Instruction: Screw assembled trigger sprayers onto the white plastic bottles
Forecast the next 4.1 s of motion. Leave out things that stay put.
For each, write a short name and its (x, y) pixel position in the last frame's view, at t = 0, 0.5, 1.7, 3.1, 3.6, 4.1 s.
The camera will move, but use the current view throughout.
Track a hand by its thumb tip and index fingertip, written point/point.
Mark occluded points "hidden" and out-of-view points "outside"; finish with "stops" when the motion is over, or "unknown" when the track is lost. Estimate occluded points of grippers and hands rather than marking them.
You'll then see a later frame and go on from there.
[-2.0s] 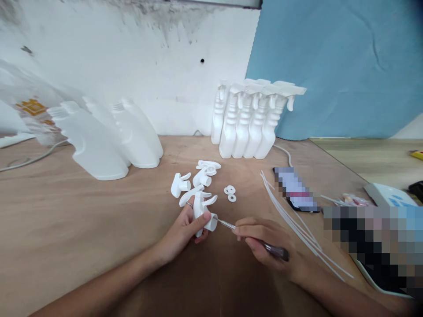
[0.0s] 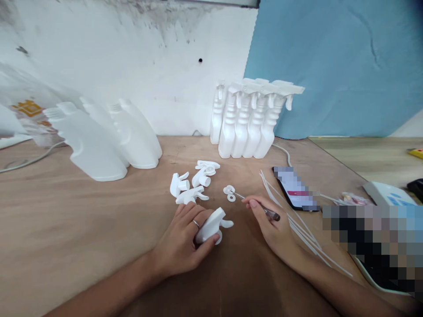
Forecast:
white trigger sprayer head: (211, 226) (204, 214) stops
thin metal tool with dark handle: (257, 205) (257, 204) (263, 200) (261, 188) (258, 188) (283, 182)
white plastic spray bottle: (216, 124) (216, 124) (192, 144) (216, 252) (201, 256) (144, 181)
white trigger sprayer head: (220, 89) (220, 89) (158, 64) (273, 187) (280, 191) (301, 167)
left hand: (215, 236)/(220, 217) (210, 175)/(212, 165) (178, 166)/(180, 159) (202, 231)/(211, 219) (194, 222)/(207, 219) (132, 171)/(144, 171)
right hand: (252, 202)/(244, 204) (252, 199)/(243, 203) (258, 199)/(245, 190) (268, 203)/(257, 187) (275, 216)/(262, 199) (302, 178)/(290, 168)

